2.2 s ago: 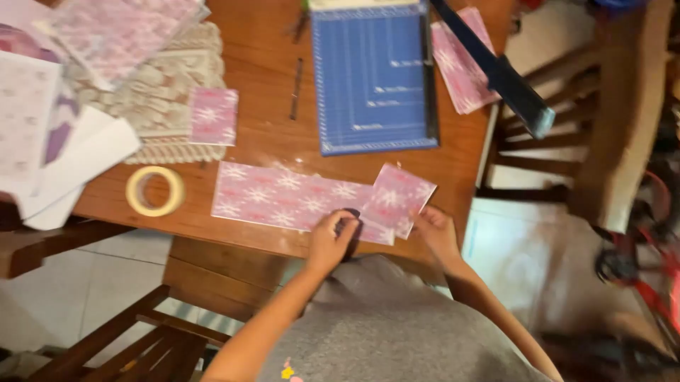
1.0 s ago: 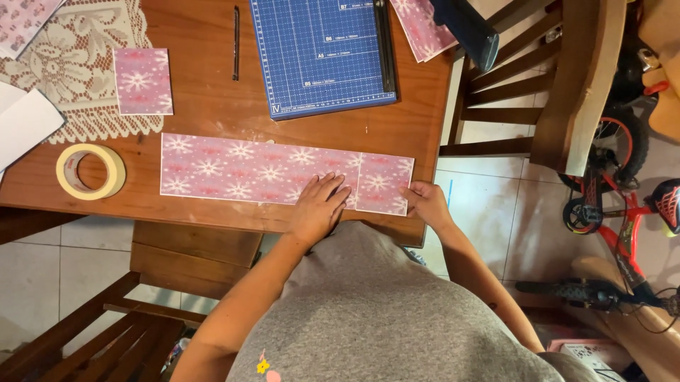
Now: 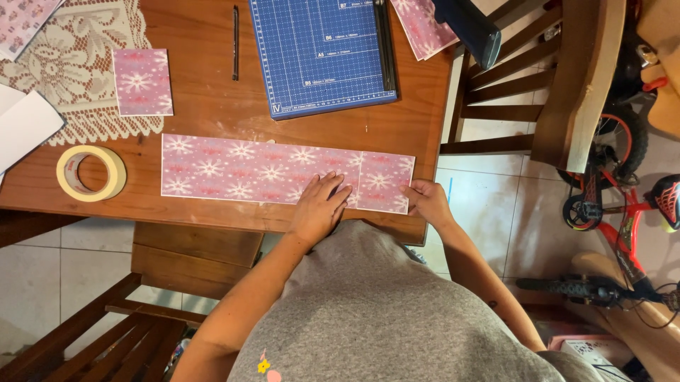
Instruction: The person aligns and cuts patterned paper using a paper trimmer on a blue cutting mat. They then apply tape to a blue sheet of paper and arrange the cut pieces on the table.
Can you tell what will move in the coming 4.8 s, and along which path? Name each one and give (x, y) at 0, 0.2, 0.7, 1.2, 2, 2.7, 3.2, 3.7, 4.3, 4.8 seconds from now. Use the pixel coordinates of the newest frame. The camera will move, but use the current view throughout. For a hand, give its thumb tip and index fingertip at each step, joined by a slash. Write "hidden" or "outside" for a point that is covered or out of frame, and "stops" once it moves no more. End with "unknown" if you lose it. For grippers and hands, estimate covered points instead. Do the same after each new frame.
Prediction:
small pink snowflake paper square: (386, 184) (386, 184) (380, 187) (357, 162) (385, 185) (385, 185) (389, 175) (365, 131) (376, 93) (362, 81)
left hand: (348, 204)/(351, 189) (348, 204)/(352, 189) (347, 190)/(336, 161) (334, 182)/(331, 180) (344, 211)/(348, 202) (341, 212)/(347, 204) (346, 211)/(348, 191) (325, 148)/(327, 146) (343, 116)/(345, 101) (350, 97)/(352, 72)
right hand: (402, 189)/(401, 192) (402, 189)/(401, 193) (397, 191)/(396, 193) (388, 189)/(391, 177) (408, 176)/(409, 175) (408, 175)/(408, 174) (411, 170)/(411, 170) (385, 152)/(384, 153) (371, 117)/(372, 124) (397, 79)/(401, 80)

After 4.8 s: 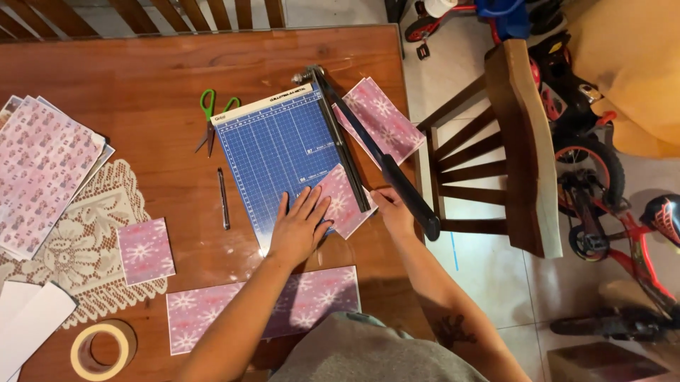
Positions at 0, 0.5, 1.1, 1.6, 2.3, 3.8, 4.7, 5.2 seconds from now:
small pink snowflake paper square: (340, 202) (341, 186) (334, 175) stops
left hand: (332, 222)/(330, 199) (336, 206)/(332, 175) (336, 197)/(331, 165) (335, 193)/(329, 161) stops
right hand: (370, 191)/(375, 189) (373, 189)/(372, 190) (352, 150)/(353, 153) (343, 144)/(348, 145) (341, 144)/(345, 145) (343, 145)/(349, 147) (345, 145)/(351, 147) (347, 153)/(353, 153)

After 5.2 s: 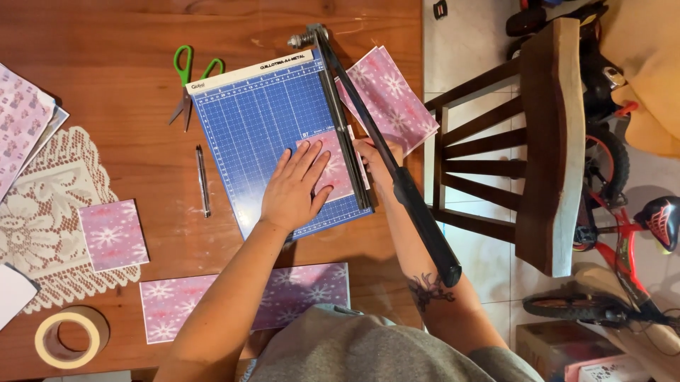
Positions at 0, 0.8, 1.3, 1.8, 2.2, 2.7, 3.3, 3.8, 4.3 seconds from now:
black-handled paper trimmer blade arm: (397, 172) (397, 172) (397, 172) (397, 172) (397, 172) (397, 172) (370, 174) (364, 169) (384, 178)
right hand: (352, 142)/(358, 142) (353, 144)/(359, 144) (353, 144)/(360, 143) (354, 149)/(361, 148) (360, 164)/(364, 161) (391, 163)/(387, 156) (397, 264)/(398, 224) (385, 257)/(388, 223) (418, 242)/(418, 199)

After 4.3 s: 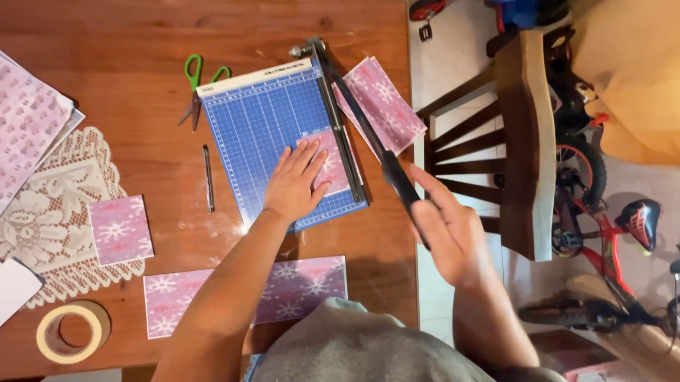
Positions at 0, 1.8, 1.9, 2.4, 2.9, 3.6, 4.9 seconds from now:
small pink snowflake paper square: (327, 164) (328, 174) (328, 174) (328, 174) (328, 174) (331, 157) (390, 266)
left hand: (330, 182)/(327, 150) (305, 321)/(298, 301) (300, 321)/(289, 302) (276, 326)/(258, 308) (286, 327)/(270, 306) (320, 311)/(310, 284) (321, 311)/(317, 285)
right hand: (414, 211)/(413, 174) outside outside (343, 281)/(343, 245) (344, 245)/(350, 233) (361, 160)/(362, 161) (372, 278)/(376, 273)

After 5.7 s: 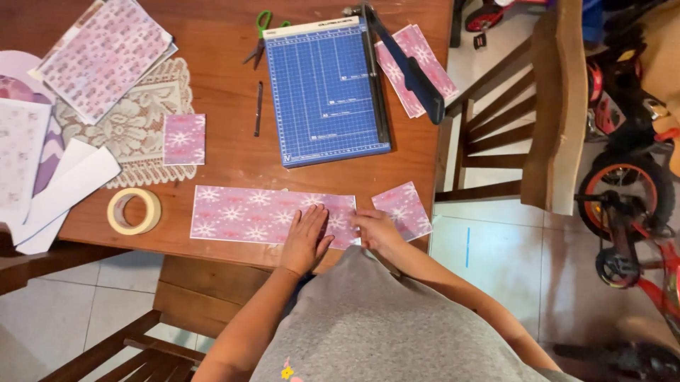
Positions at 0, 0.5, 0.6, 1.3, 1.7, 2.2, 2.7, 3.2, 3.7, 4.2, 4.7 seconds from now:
long pink snowflake paper strip: (274, 218) (267, 215) (269, 215) (271, 186) (291, 163) (308, 176) (309, 163) (304, 135) (302, 128) (303, 122) (303, 119)
left hand: (335, 237)/(328, 210) (327, 237)/(314, 205) (318, 235)/(313, 204) (332, 203)/(347, 186) (335, 193)/(351, 170) (351, 204)/(371, 169) (356, 186)/(368, 159) (365, 165)/(361, 129) (366, 155)/(364, 124) (364, 149)/(364, 122) (363, 144)/(365, 120)
right hand: (348, 218)/(355, 214) (336, 219)/(352, 209) (336, 212)/(353, 208) (346, 176)/(344, 179) (368, 158)/(369, 163) (384, 160)/(386, 167) (388, 160)/(390, 163) (385, 119)/(389, 125) (384, 107)/(387, 112) (384, 103)/(385, 109) (382, 101)/(386, 107)

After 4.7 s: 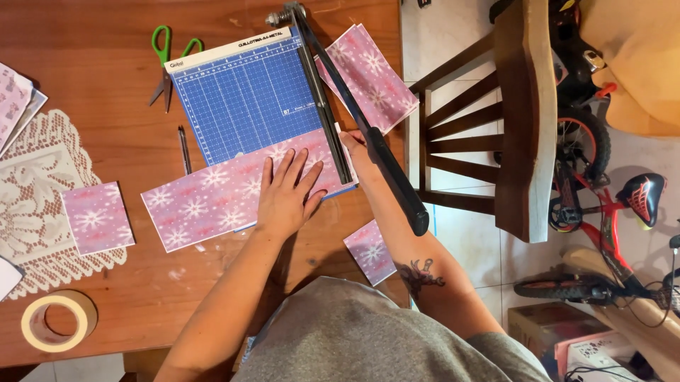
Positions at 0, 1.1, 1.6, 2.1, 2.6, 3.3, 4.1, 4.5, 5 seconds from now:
black-handled paper trimmer blade arm: (370, 134) (370, 134) (370, 134) (370, 134) (370, 134) (370, 134) (370, 134) (370, 134) (357, 150)
right hand: (339, 133)/(344, 136) (339, 133)/(340, 136) (339, 131)/(343, 136) (338, 131)/(342, 135) (343, 144)/(348, 147) (345, 152)/(348, 150) (345, 151)/(348, 148) (364, 141)/(364, 139) (397, 241)/(393, 194)

